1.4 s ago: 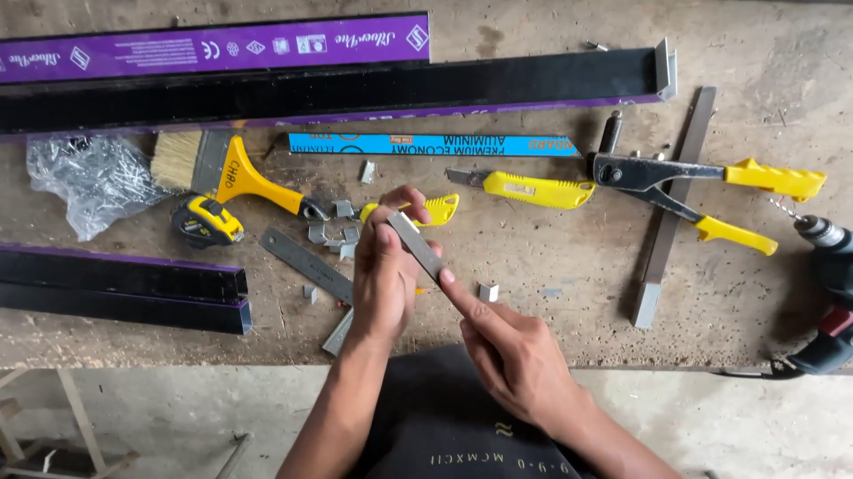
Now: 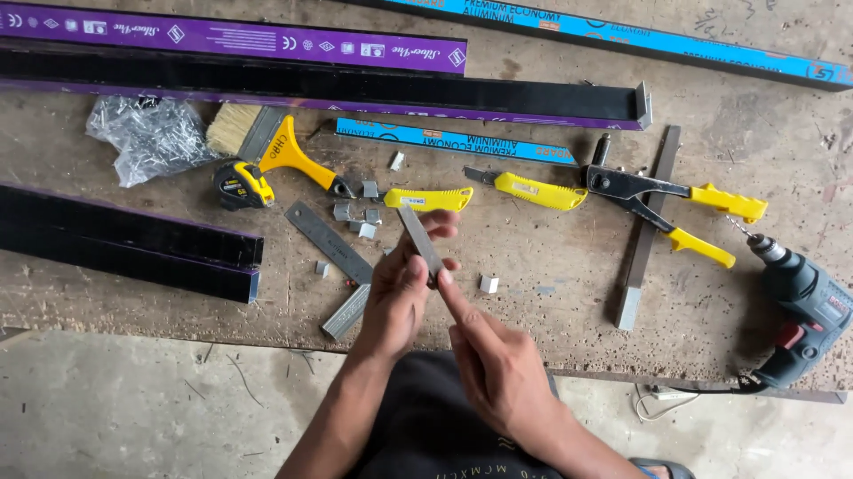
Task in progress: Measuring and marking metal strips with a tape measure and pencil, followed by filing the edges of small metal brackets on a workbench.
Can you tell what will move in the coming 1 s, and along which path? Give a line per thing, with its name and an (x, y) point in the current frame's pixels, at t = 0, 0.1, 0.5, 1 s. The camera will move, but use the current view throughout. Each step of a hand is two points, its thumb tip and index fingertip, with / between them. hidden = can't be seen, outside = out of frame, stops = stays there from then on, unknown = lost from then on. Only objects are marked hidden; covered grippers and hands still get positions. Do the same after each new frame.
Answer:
flat metal file: (428, 255) (436, 283) (480, 279) (466, 210)
small aluminium angle bracket: hidden hidden (415, 239) (440, 242)
left hand: (418, 265)/(448, 234) (410, 262)/(438, 231) (390, 229)/(430, 231) (420, 244)/(446, 246)
right hand: (457, 336)/(449, 282) (461, 351)/(451, 297) (500, 341)/(489, 286) (483, 269)/(465, 217)

